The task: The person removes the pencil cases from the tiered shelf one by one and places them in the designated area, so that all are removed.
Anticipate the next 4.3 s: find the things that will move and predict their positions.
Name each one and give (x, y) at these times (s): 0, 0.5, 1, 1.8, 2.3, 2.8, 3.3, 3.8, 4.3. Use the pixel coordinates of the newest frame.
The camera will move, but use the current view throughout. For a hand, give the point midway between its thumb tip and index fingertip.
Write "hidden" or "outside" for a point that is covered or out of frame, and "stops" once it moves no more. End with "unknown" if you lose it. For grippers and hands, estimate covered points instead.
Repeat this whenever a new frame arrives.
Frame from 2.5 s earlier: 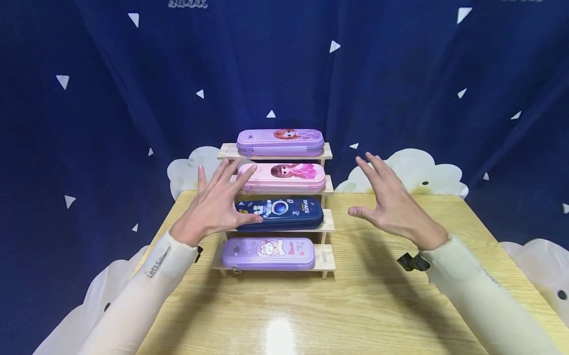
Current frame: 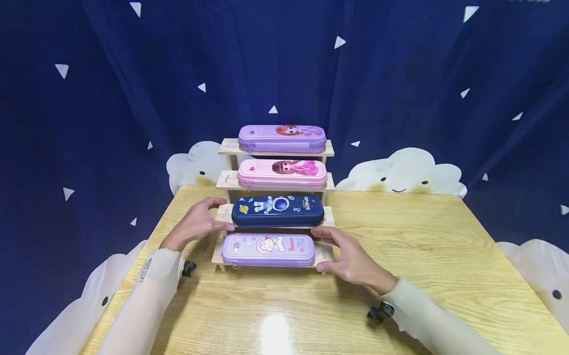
lavender bunny pencil case: (269, 248) (268, 249) (269, 251) (266, 252) (273, 253) (291, 236) (318, 203) (343, 179) (367, 164)
right hand: (316, 248) (308, 249) (296, 252) (291, 254) (297, 255) (318, 240) (346, 214) (368, 193) (388, 180)

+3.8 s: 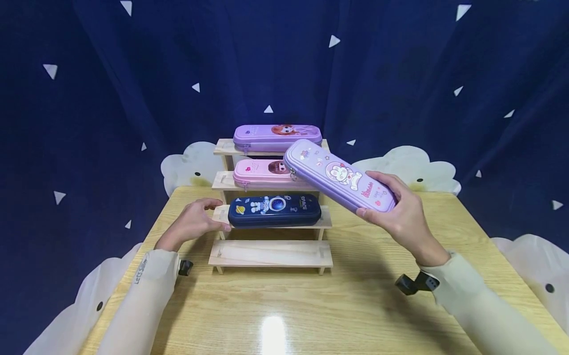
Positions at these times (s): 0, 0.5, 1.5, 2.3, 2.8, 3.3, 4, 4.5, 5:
lavender bunny pencil case: (340, 178) (364, 163) (384, 161) (381, 180) (367, 198) (359, 212) (355, 218) stops
right hand: (364, 191) (384, 178) (402, 176) (396, 193) (380, 210) (371, 221) (370, 228) (375, 220) (400, 187)

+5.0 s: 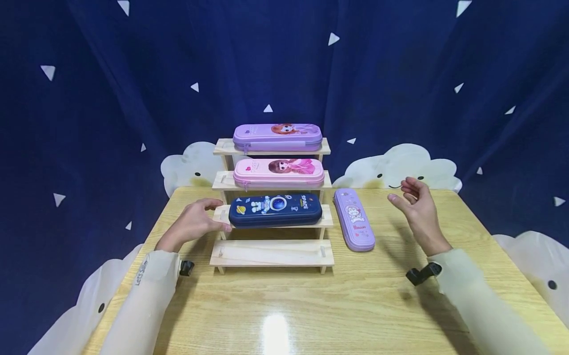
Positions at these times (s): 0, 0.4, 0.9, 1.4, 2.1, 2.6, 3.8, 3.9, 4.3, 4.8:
right hand: (401, 186) (406, 161) (389, 147) (374, 145) (329, 170) (307, 202) (304, 212) (304, 213) (300, 215) (296, 215)

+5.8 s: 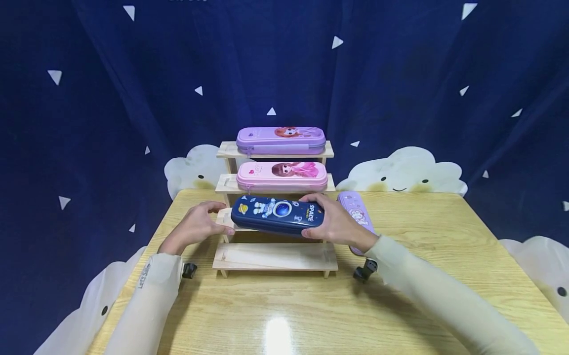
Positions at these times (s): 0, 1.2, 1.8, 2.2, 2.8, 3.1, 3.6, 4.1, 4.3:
navy astronaut pencil case: (277, 214) (313, 163) (346, 141) (373, 133) (409, 137) (415, 149) (407, 178) (400, 195) (396, 203)
right hand: (303, 216) (342, 172) (373, 156) (393, 146) (427, 150) (433, 162) (424, 188) (415, 205) (412, 210)

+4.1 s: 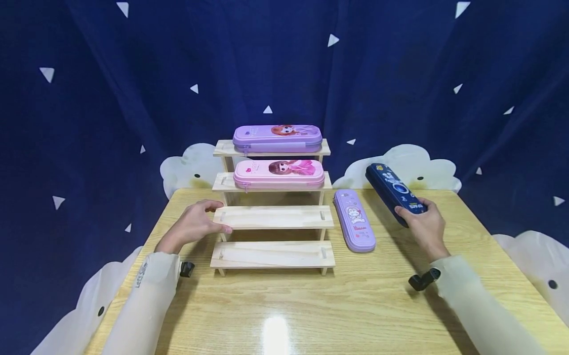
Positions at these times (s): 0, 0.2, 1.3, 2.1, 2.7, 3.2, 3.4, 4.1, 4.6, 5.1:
navy astronaut pencil case: (396, 192) (393, 200) (382, 211) (379, 216) (383, 213) stops
right hand: (411, 202) (407, 207) (394, 219) (393, 218) (411, 196) (434, 156) (438, 139) (397, 118) (360, 121) (329, 137)

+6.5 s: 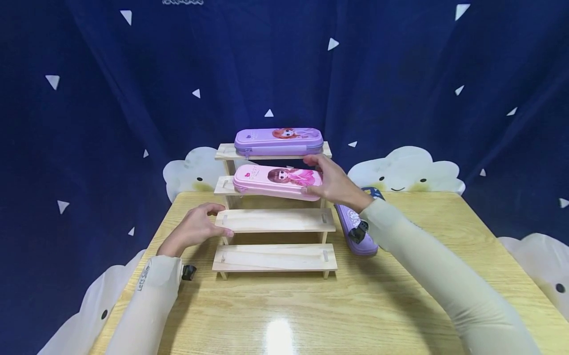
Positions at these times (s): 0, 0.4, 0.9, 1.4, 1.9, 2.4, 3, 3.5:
pink princess pencil case: (277, 181) (276, 182) (276, 182) (276, 181) (283, 176) (291, 152) (345, 112) (402, 102)
right hand: (306, 174) (301, 180) (300, 181) (300, 182) (308, 177) (321, 157) (372, 122) (425, 117)

